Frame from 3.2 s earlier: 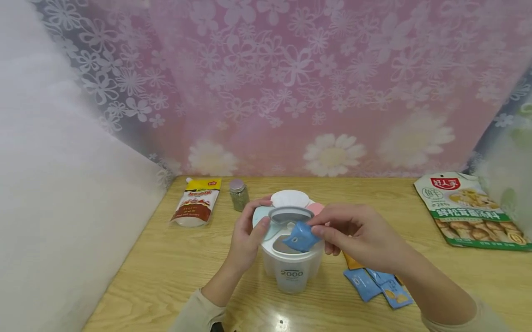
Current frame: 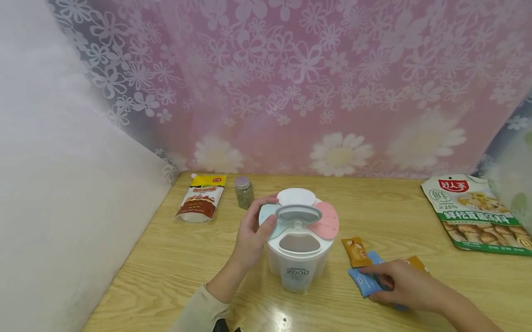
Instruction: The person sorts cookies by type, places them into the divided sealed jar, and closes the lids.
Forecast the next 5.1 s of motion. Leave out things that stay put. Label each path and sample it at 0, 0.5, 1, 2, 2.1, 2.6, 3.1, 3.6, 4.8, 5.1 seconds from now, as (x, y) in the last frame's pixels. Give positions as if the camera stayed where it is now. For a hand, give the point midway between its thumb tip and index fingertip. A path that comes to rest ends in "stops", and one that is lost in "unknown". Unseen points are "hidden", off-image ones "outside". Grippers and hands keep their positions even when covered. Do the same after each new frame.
blue cookie packet: (367, 281) (366, 272) (373, 263) (326, 231) (319, 236) (297, 247) stops
right hand: (366, 284) (374, 280) (387, 268) (340, 239) (334, 243) (326, 244) (351, 251) (372, 251) (381, 258) (376, 252)

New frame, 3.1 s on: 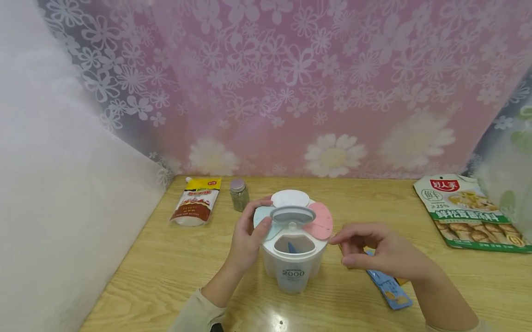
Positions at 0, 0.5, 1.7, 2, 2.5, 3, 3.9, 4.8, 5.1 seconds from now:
blue cookie packet: (376, 271) (376, 271) (373, 265) (370, 262) (369, 259) (367, 257) (376, 251) (345, 225) (326, 226)
right hand: (345, 251) (366, 250) (376, 257) (371, 252) (373, 251) (373, 245) (389, 237) (372, 225) (354, 228)

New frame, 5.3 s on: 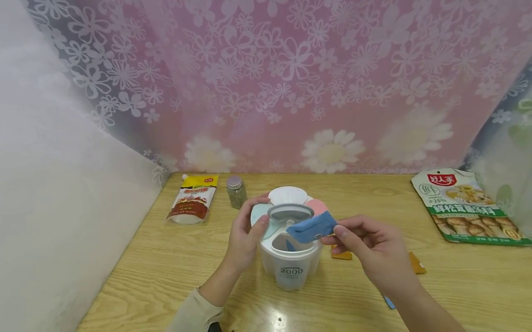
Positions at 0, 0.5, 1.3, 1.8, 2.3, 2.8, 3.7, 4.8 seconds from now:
blue cookie packet: (312, 228) (299, 240) (293, 245) stops
blue cookie packet: (389, 301) (389, 301) (389, 301) (389, 301) (390, 287) (386, 288) (369, 274) (309, 227)
right hand: (340, 231) (326, 240) (352, 235) (382, 255) (387, 271) (382, 269) (378, 252) (341, 229)

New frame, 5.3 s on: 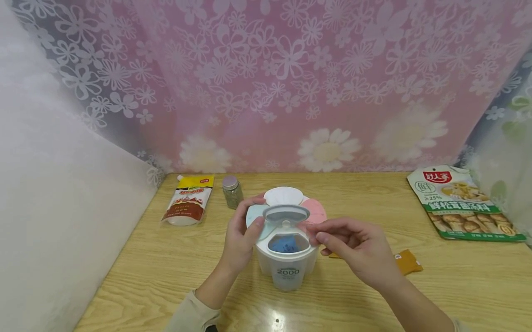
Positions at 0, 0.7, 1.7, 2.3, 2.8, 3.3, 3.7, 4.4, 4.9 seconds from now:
left hand: (269, 210) (269, 210) (278, 219) (262, 209) (280, 217) (287, 228) (280, 220) stops
right hand: (325, 234) (318, 239) (316, 225) (330, 228) (319, 227) (320, 227) (327, 221) (341, 228) (343, 233)

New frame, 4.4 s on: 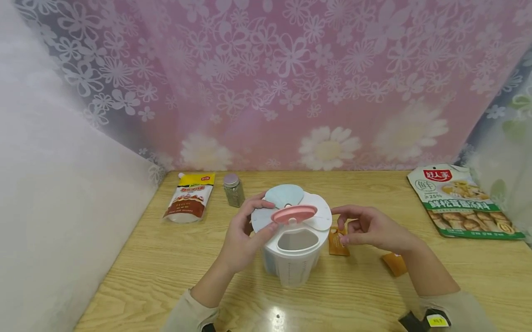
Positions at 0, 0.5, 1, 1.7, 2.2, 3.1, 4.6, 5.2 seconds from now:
orange cookie packet: (338, 242) (339, 241) (338, 239) (340, 230) (344, 225) (359, 219) hidden hidden
right hand: (341, 225) (344, 231) (343, 237) (345, 238) (348, 233) (364, 228) (322, 239) (345, 232)

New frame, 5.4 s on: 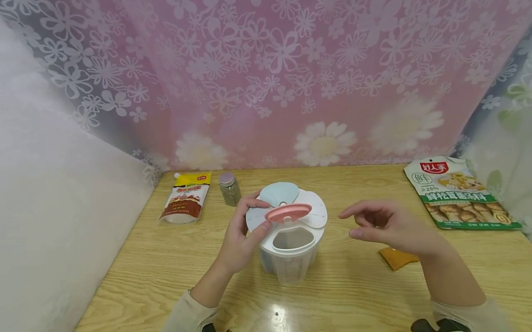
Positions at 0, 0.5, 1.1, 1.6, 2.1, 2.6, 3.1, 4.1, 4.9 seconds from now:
orange cookie packet: (398, 256) (398, 256) (398, 256) (398, 253) (396, 250) (391, 246) (381, 237) (360, 232) (297, 231)
right hand: (353, 225) (383, 233) (396, 239) (401, 250) (399, 250) (397, 241) (388, 230) (378, 221) (339, 215)

